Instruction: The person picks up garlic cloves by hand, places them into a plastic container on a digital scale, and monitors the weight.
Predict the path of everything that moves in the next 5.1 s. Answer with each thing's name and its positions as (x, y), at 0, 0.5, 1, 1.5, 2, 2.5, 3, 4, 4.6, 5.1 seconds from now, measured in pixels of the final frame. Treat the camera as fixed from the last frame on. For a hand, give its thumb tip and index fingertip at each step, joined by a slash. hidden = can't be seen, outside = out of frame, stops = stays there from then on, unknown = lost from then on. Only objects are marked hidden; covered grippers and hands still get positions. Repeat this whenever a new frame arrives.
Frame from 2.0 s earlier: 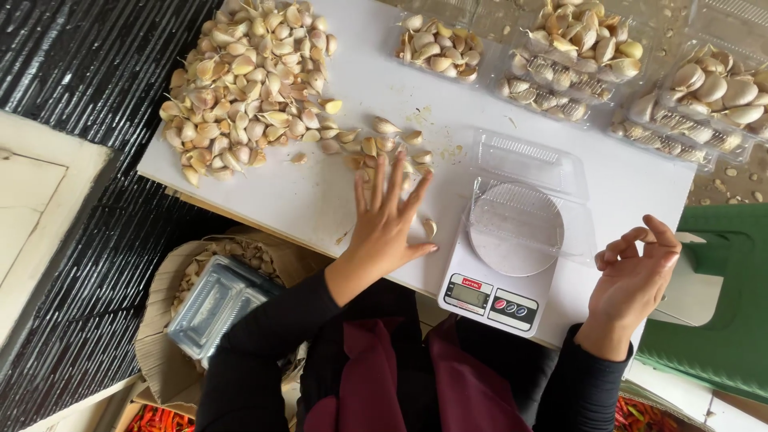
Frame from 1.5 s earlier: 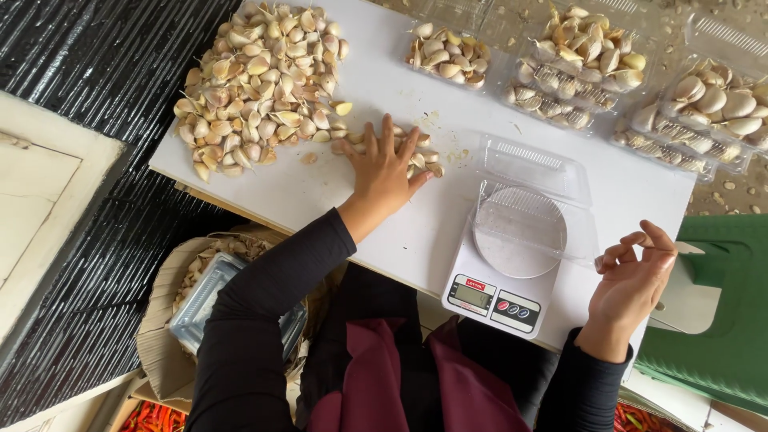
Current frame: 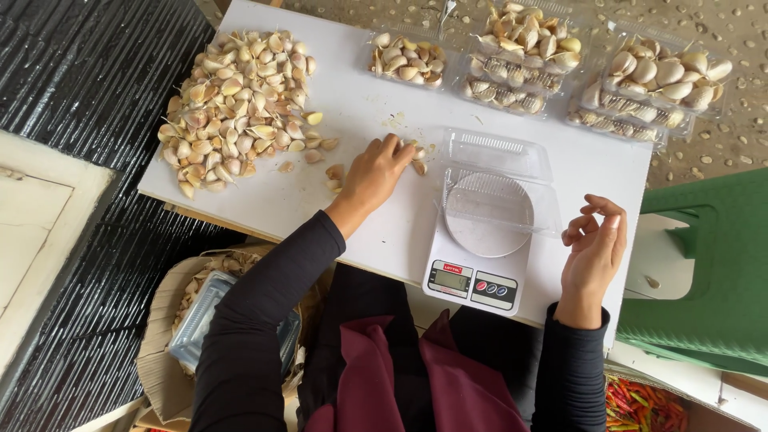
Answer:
handful of garlic cloves: (382, 158) (340, 134) (404, 171) (493, 155) (511, 169) (515, 170) (507, 172) (493, 178) (491, 169) (502, 190)
left hand: (395, 156)/(405, 152) (351, 123)/(348, 123) (396, 144)/(402, 144) (517, 158)/(516, 151) (522, 177)/(523, 172) (528, 178)/(523, 177) (516, 181)/(509, 179) (499, 182)/(499, 179) (501, 175)/(491, 175) (499, 201)/(493, 194)
right hand: (616, 214)/(587, 203) (663, 190)/(641, 190) (465, 167)/(458, 138) (503, 181)/(508, 144) (516, 190)/(524, 172) (529, 194)/(533, 185) (526, 183)/(537, 184) (539, 189)/(524, 184) (535, 199)/(517, 191) (495, 205)/(510, 191)

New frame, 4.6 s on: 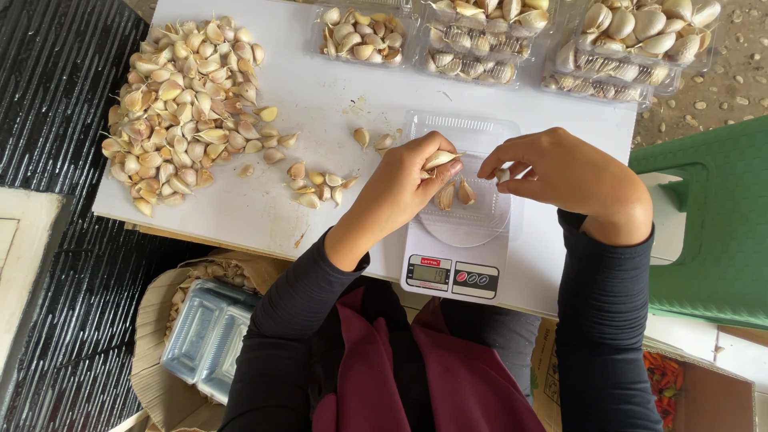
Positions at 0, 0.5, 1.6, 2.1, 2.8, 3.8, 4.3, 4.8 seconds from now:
handful of garlic cloves: (442, 167) (460, 185) (447, 190) (444, 188) (397, 177) (407, 183) (430, 185) (380, 200)
left hand: (458, 167)/(449, 168) (463, 192)/(456, 186) (477, 204)/(447, 173) (472, 206)/(440, 169) (420, 177)/(406, 172) (403, 199)/(418, 165) (419, 194)/(422, 160) (374, 170)/(374, 154)
right hand: (502, 186)/(482, 179) (457, 199)/(473, 181) (454, 196)/(460, 179) (456, 194)/(456, 175) (478, 188)/(472, 176) (439, 190)/(427, 170) (434, 194)/(427, 176) (445, 186)/(438, 168)

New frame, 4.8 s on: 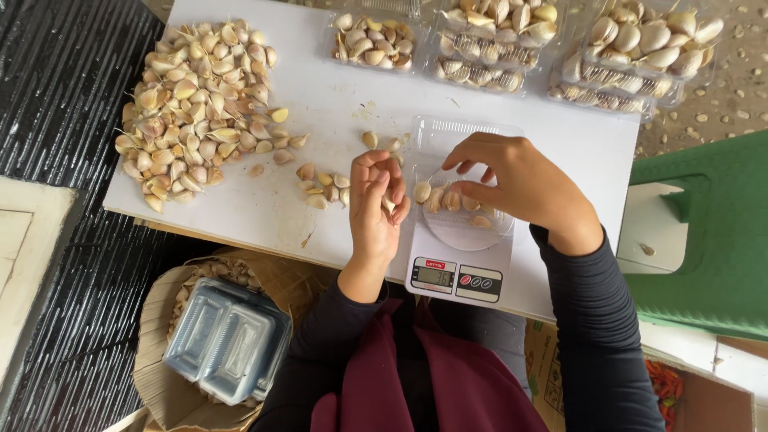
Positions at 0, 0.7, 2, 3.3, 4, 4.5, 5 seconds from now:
handful of garlic cloves: (390, 202) (412, 188) (444, 197) (444, 197) hidden hidden hidden
handful of small garlic cloves: (324, 186) (324, 186) (330, 185) (325, 163) (421, 171) (400, 182) (424, 191)
left hand: (385, 172)/(385, 156) (388, 175)/(397, 148) (369, 200)/(327, 159) (329, 150)/(327, 149) (430, 171)/(431, 162) (402, 181)/(412, 169) (419, 193)/(430, 173)
right hand: (454, 189)/(448, 171) (412, 203)/(403, 177) (459, 195)/(453, 170) (467, 187)/(456, 168) (450, 205)/(450, 195) (449, 201)/(441, 192) (432, 200)/(433, 180)

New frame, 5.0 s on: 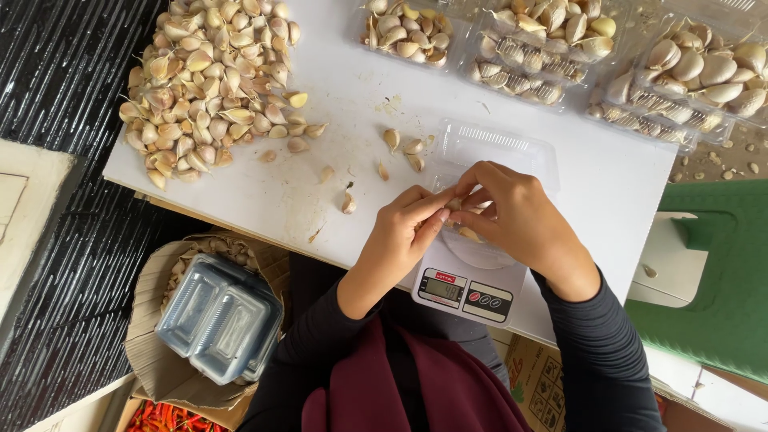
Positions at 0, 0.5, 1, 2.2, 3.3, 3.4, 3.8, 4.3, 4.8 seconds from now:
handful of small garlic cloves: (446, 206) (417, 205) (442, 197) (442, 209) (403, 212) (403, 211) (406, 200) (430, 197) (445, 210)
left hand: (443, 209)/(457, 190) (424, 198)/(429, 206) (447, 196)/(455, 186) (450, 215)/(451, 180) (405, 219)/(420, 170) (406, 215)/(422, 178) (409, 209)/(422, 183) (423, 209)/(432, 179) (408, 210)/(415, 167)
right hand: (455, 217)/(459, 197) (463, 224)/(459, 214) (446, 222)/(453, 205) (456, 226)/(441, 198) (462, 221)/(451, 208) (463, 223)/(450, 214) (466, 235)/(453, 231) (435, 216)/(425, 187) (462, 213)/(460, 207)

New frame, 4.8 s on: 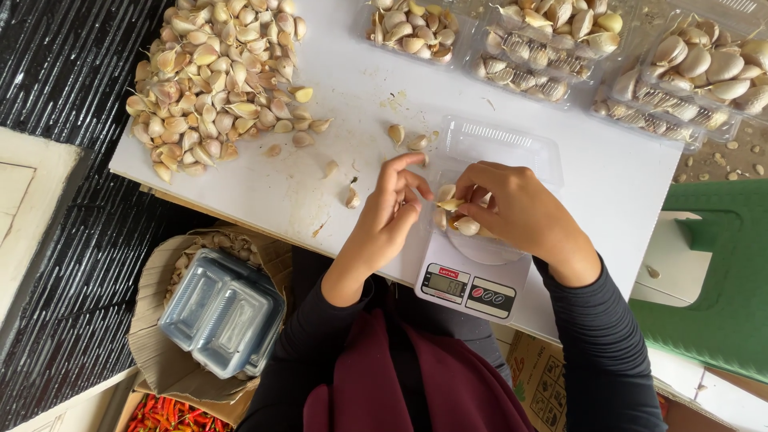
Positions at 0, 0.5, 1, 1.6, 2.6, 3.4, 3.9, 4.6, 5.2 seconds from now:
few loose garlic cloves: (410, 140) (410, 140) (410, 140) (410, 140) (410, 140) (408, 143) (392, 161) (399, 157) (388, 182)
left hand: (413, 205)/(420, 162) (409, 213)/(411, 146) (424, 210)/(419, 145) (411, 205)/(412, 163) (381, 198)/(374, 181) (429, 164)/(418, 121) (414, 173)/(414, 141) (415, 172)/(423, 150) (413, 189)/(398, 187)
right hand: (467, 209)/(465, 203) (459, 209)/(460, 212) (444, 233)/(442, 202) (446, 225)/(442, 204) (489, 209)/(488, 194) (485, 217)/(485, 197) (486, 216)/(484, 196) (485, 213)/(482, 194) (483, 211)/(477, 193)

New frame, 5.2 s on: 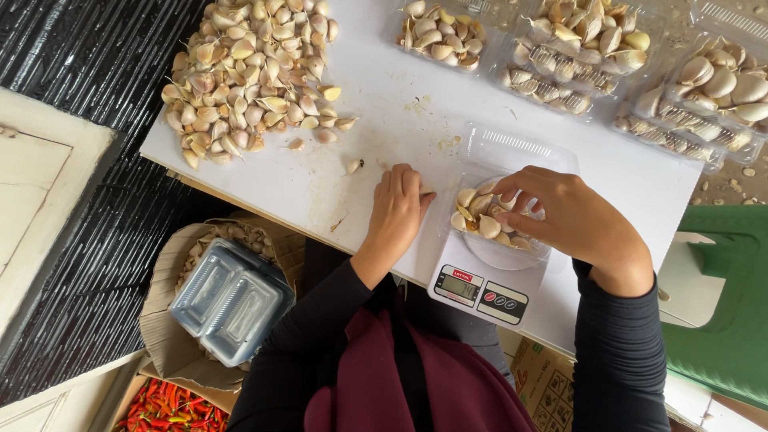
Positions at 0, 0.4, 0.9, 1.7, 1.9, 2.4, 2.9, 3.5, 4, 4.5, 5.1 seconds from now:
few loose garlic cloves: (408, 182) (411, 182) (401, 192) (403, 202) (406, 185) (528, 200) (535, 196) (530, 207) (535, 207) (527, 207) (529, 209)
left hand: (429, 192)/(416, 188) (422, 183)/(410, 185) (412, 195)/(407, 190) (414, 210)/(406, 200) (416, 194)/(408, 185) (535, 213)/(533, 199) (533, 207)/(533, 191) (514, 211)/(531, 190) (535, 216)/(537, 180) (523, 219)/(544, 185) (516, 222)/(533, 157)
right hand: (500, 215)/(495, 198) (500, 216)/(498, 198) (501, 217)/(499, 197) (500, 221)/(495, 201) (506, 217)/(500, 196) (541, 220)/(542, 203) (548, 204)/(550, 189) (555, 211)/(562, 203) (535, 223)/(529, 196) (571, 234)/(547, 236) (523, 222)/(515, 206)

